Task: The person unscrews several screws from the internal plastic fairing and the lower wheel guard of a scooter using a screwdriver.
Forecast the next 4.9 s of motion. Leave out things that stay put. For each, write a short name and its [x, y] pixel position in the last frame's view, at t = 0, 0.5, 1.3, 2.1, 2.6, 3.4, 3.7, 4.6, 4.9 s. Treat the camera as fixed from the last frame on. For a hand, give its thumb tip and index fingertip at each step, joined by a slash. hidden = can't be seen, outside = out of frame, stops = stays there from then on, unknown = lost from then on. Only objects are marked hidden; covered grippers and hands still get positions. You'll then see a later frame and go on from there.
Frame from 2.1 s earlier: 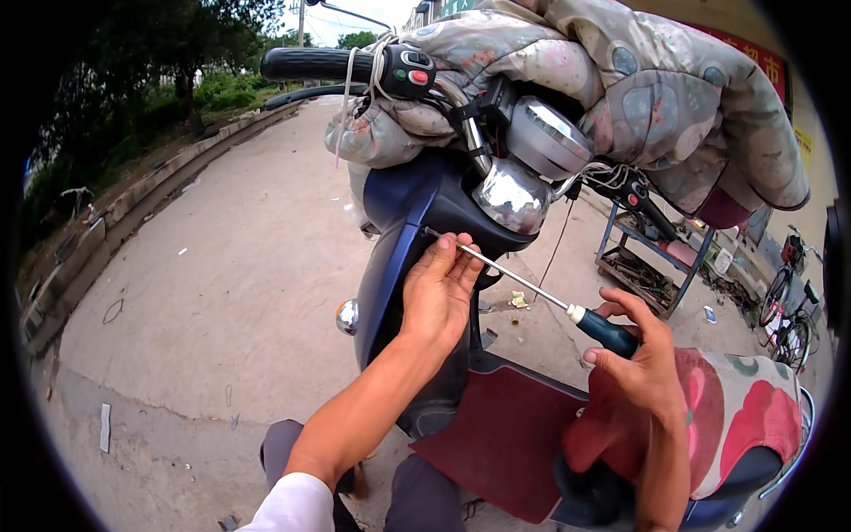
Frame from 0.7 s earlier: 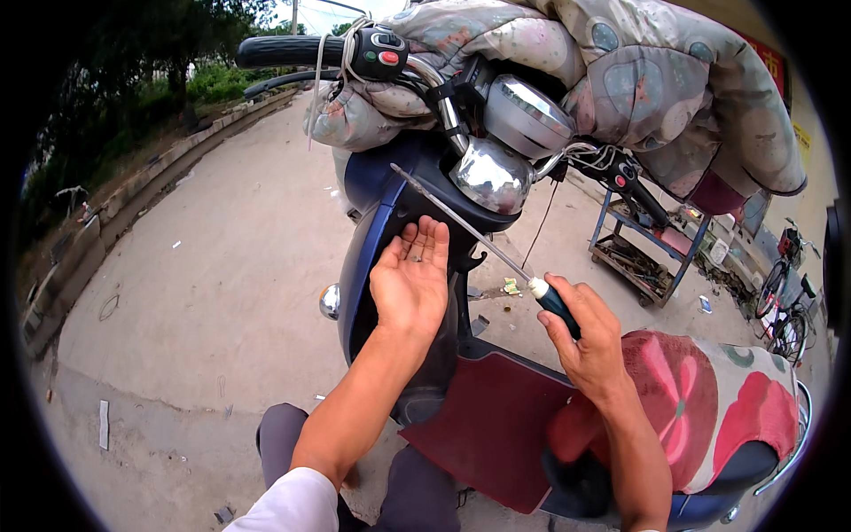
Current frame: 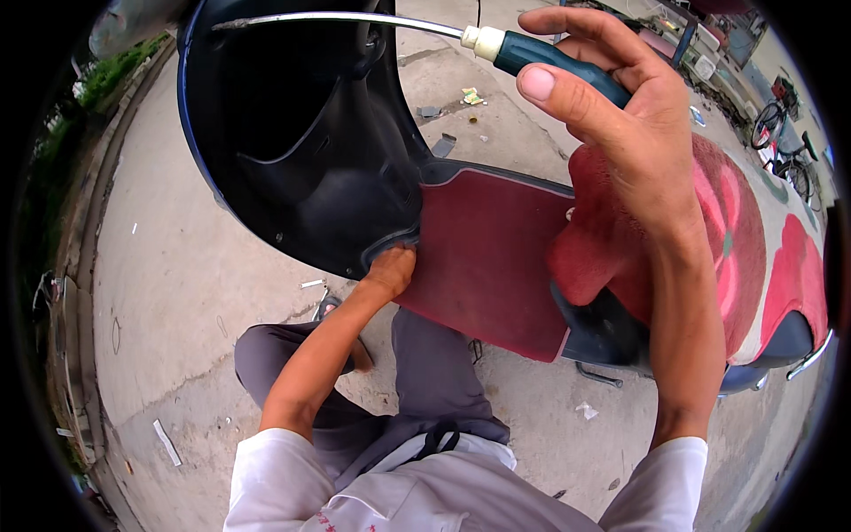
long screwdriver with green handle: [472, 39] [491, 39] [549, 24] [563, 19] [569, 26] [554, 27] [595, 15] [609, 45] [599, 42]
dark red floor mat: [487, 259] [495, 254] [494, 257] [488, 263] [490, 265] [502, 255] [495, 254] stops
left hand: [401, 269]/[408, 259] [470, 351]/[482, 293] [481, 328]/[465, 284] [482, 306]/[485, 308] [465, 321]/[465, 329] [432, 256]/[427, 251] [511, 291]/[503, 282] [513, 272]/[504, 260] [514, 268]/[506, 256]
right hand: [526, 74]/[532, 28] [551, 78]/[552, 25] [598, 58]/[568, 27] [613, 57]/[577, 21] [622, 66]/[587, 26] [610, 63]/[570, 27] [649, 62]/[598, 20] [659, 78]/[615, 49] [651, 76]/[602, 46]

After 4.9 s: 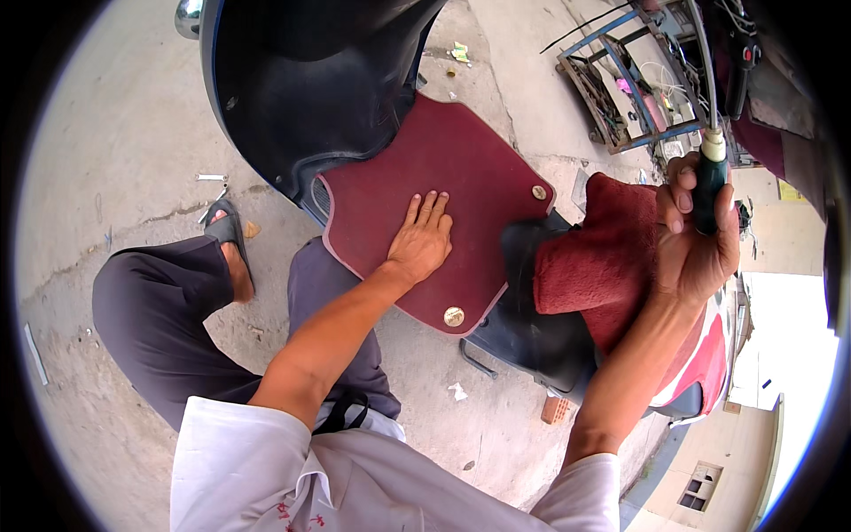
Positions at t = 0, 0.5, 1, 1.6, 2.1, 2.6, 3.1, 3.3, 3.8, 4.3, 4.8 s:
long screwdriver with green handle: [713, 140] [680, 140] [650, 136] [555, 217] [413, 241] [384, 223] [384, 220] [394, 221] [401, 224] [398, 232] [398, 232]
left hand: [446, 236]/[443, 222] [427, 209]/[426, 187] [335, 259]/[336, 233] [256, 56]/outside [217, 131]/[189, 15] [238, 132]/[194, 40] [236, 134]/[195, 44] [236, 134]/[202, 40] [241, 170]/[229, 163] [286, 141]/[307, 154] [285, 134]/[303, 147]
right hand: [733, 197]/[706, 139] [709, 204]/[686, 143] [707, 200]/[688, 160] [623, 266]/[613, 238] [461, 266]/[467, 256] [429, 246]/[431, 239] [445, 238]/[414, 236] [428, 258]/[435, 223] [426, 259]/[416, 228] [402, 270]/[404, 222] [421, 259]/[414, 222]

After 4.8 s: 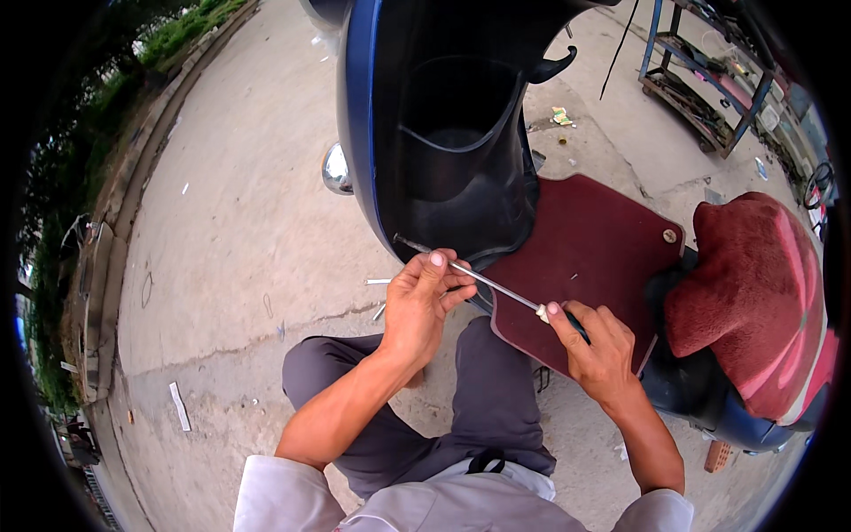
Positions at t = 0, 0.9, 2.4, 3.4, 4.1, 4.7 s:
long screwdriver with green handle: [543, 311] [541, 313] [543, 312] [529, 314] [616, 387] [533, 342]
small metal screw: [398, 237] [399, 238] [401, 239] [384, 237] [555, 282] [560, 283]
left hand: [437, 251]/[454, 258] [434, 249]/[446, 256] [425, 245]/[439, 245] [381, 240]/[389, 229] [547, 285]/[551, 270] [459, 293]/[469, 296]
right hand: [566, 329]/[552, 301] [559, 341]/[555, 306] [574, 329]/[568, 315] [555, 345]/[560, 331] [640, 405]/[633, 402] [560, 351]/[559, 349]

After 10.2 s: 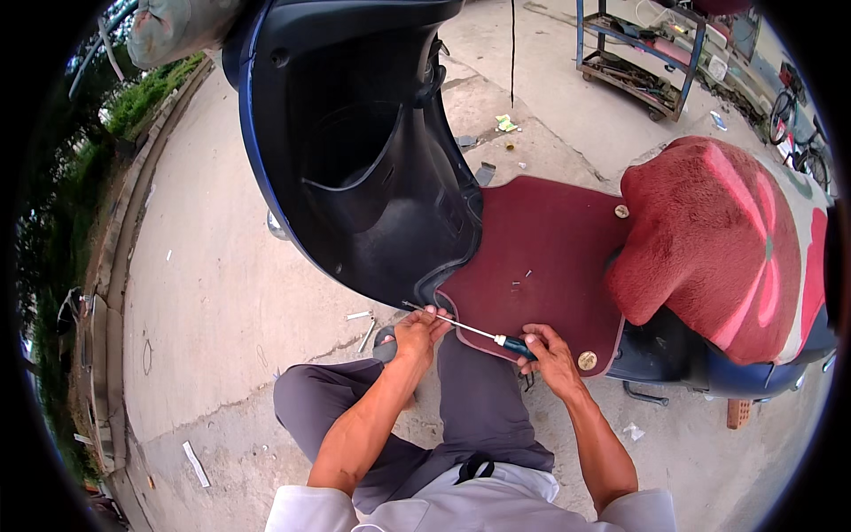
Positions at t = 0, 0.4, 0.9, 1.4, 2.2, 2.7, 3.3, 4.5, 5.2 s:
long screwdriver with green handle: [499, 339] [502, 337] [501, 337] [523, 332] [609, 356] [566, 256] [542, 157] [523, 132] [525, 131]
small metal screw: [404, 302] [405, 302] hidden hidden [508, 279] stops
left hand: [433, 305]/[435, 309] [432, 305]/[434, 311] [421, 312]/[419, 304] [420, 306]/[421, 302] [455, 278]/[463, 260] [277, 143]/[269, 97] [255, 74]/[263, 8] [95, 169]/[75, 127] unknown
right hand: [527, 344]/[524, 335] [524, 354]/[523, 336] [523, 354]/[520, 337] [545, 349]/[547, 334] [636, 372]/[633, 369] [595, 287]/[601, 278] [573, 166]/[575, 169] [556, 136]/[557, 138] [558, 133]/[559, 135]

